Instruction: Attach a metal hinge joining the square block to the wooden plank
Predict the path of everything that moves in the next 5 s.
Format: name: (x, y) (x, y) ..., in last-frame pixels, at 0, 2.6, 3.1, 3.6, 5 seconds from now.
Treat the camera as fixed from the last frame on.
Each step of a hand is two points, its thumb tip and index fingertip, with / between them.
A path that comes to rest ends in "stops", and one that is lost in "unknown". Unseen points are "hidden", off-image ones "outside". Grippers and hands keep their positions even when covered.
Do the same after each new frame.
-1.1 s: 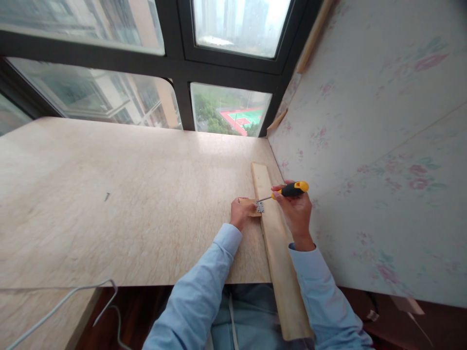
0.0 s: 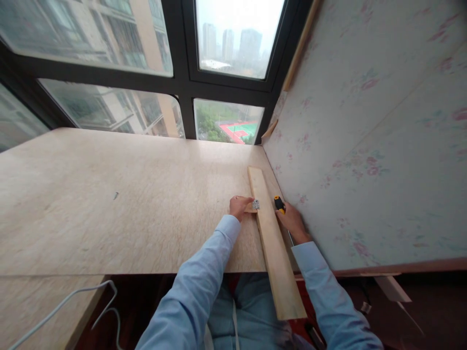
small metal screw: (116, 195) (127, 201) (150, 199) (237, 199) (254, 202)
right hand: (278, 211)/(279, 206) (131, 200)/(125, 199) (155, 199)/(155, 189) (240, 199)/(242, 191) (258, 205)/(252, 202)

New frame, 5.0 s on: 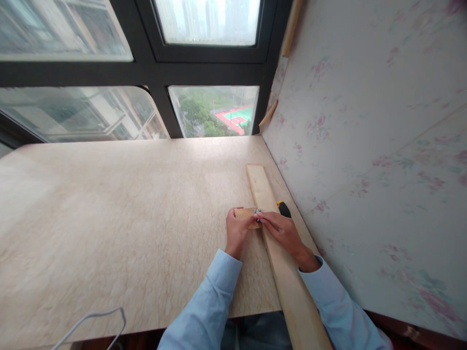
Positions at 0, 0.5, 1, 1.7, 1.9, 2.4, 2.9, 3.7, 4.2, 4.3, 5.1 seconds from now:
yellow and black screwdriver: (285, 211) (285, 211) (288, 221) (305, 210) (305, 209) (305, 201) (286, 193) (286, 193) (292, 194) (290, 193) (277, 197)
right hand: (263, 220)/(254, 216) (258, 222)/(255, 217) (289, 216)/(287, 207) (308, 215)/(301, 207) (303, 218)/(300, 207) (302, 210)/(299, 195) (283, 202)/(279, 192) (281, 201)/(280, 193) (286, 202)/(286, 193) (283, 203)/(287, 195) (267, 209)/(273, 196)

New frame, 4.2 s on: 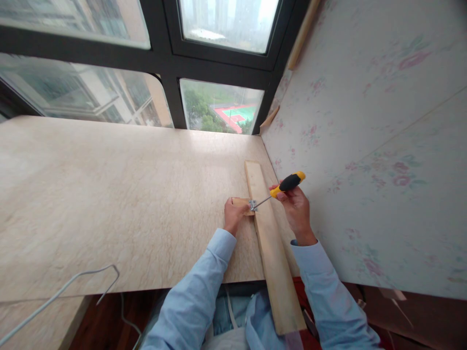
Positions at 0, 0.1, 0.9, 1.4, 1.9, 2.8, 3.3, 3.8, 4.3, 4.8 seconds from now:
yellow and black screwdriver: (283, 187) (282, 186) (271, 187) (268, 184) (270, 185) (275, 187) (277, 186) (275, 184) (270, 185) (275, 184)
right hand: (278, 192)/(278, 186) (275, 192)/(279, 187) (263, 195)/(268, 186) (262, 193)/(267, 183) (264, 192)/(268, 183) (259, 193)/(274, 186) (267, 193)/(273, 186) (265, 188)/(271, 181) (260, 192)/(266, 178) (265, 189)/(272, 174)

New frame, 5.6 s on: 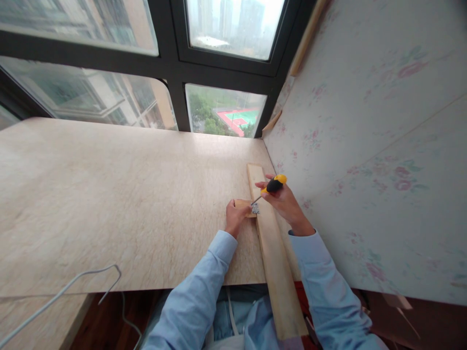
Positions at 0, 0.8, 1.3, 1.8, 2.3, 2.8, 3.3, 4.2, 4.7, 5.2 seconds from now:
yellow and black screwdriver: (271, 188) (281, 184) (282, 184) (279, 181) (279, 184) (278, 185) (281, 184) (280, 206) stops
square wooden block: (245, 207) (245, 207) (245, 208) (245, 207) (245, 207) (245, 208) (246, 208) (245, 208) (247, 204) (265, 207)
left hand: (252, 207)/(244, 203) (252, 207)/(244, 203) (253, 207)/(244, 203) (252, 207)/(244, 204) (252, 207)/(244, 204) (252, 207)/(244, 204) (252, 207)/(244, 204) (247, 206)/(243, 204) (251, 202)/(248, 200) (269, 232)/(277, 228)
right hand: (260, 192)/(266, 177) (265, 184)/(279, 186) (267, 183)/(281, 186) (268, 185)/(272, 175) (262, 187)/(279, 179) (265, 188)/(273, 183) (266, 186)/(279, 187) (277, 207)/(280, 204) (278, 216)/(281, 209) (288, 221)/(286, 210)

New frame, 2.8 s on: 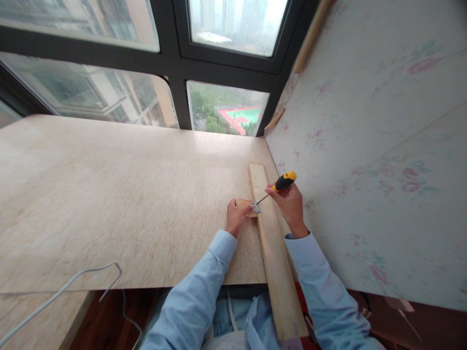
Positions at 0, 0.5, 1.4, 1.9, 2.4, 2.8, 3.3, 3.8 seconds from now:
yellow and black screwdriver: (280, 185) (283, 184) (282, 206) (281, 210) stops
square wooden block: (246, 207) (247, 207) (246, 208) (248, 203) (266, 206) (264, 208) (264, 208) (256, 214)
left hand: (254, 207)/(245, 203) (253, 207)/(245, 203) (248, 206)/(244, 203) (252, 202)/(250, 199) (270, 232)/(278, 228) (267, 241)/(271, 232) (263, 238)/(265, 229) (251, 223)/(241, 206)
right hand: (267, 188)/(275, 183) (267, 186)/(281, 187) (279, 206)/(282, 204) (280, 216)/(283, 209) (290, 221)/(288, 210) (273, 227)/(261, 211) (269, 220)/(272, 206) (263, 222)/(263, 209)

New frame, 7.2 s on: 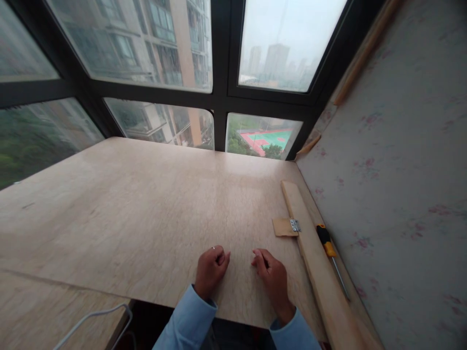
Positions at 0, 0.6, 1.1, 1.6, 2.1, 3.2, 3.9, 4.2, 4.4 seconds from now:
long wooden plank: (317, 261) (317, 261) (317, 261) (317, 261) (317, 261) (311, 258) (231, 263) (208, 263) (200, 260)
square wooden block: (284, 227) (284, 227) (284, 227) (284, 227) (284, 227) (281, 225) (202, 228) (178, 233) (170, 232)
metal hinge: (295, 226) (295, 226) (295, 226) (295, 226) (295, 226) (293, 223) (215, 222) (188, 224) (180, 223)
left hand: (227, 253)/(217, 265) (228, 253)/(216, 266) (229, 251)/(214, 265) (227, 248)/(213, 263) (231, 251)/(218, 264) (231, 252)/(219, 264) (193, 248)/(188, 244) (174, 239)/(167, 235) (166, 237)/(161, 232)
right hand: (256, 252)/(252, 260) (256, 253)/(251, 260) (256, 253)/(252, 261) (256, 262)/(251, 262) (318, 255)/(317, 239) (298, 243)/(307, 228) (219, 244)/(235, 219) (193, 246)/(204, 221) (185, 242)/(195, 220)

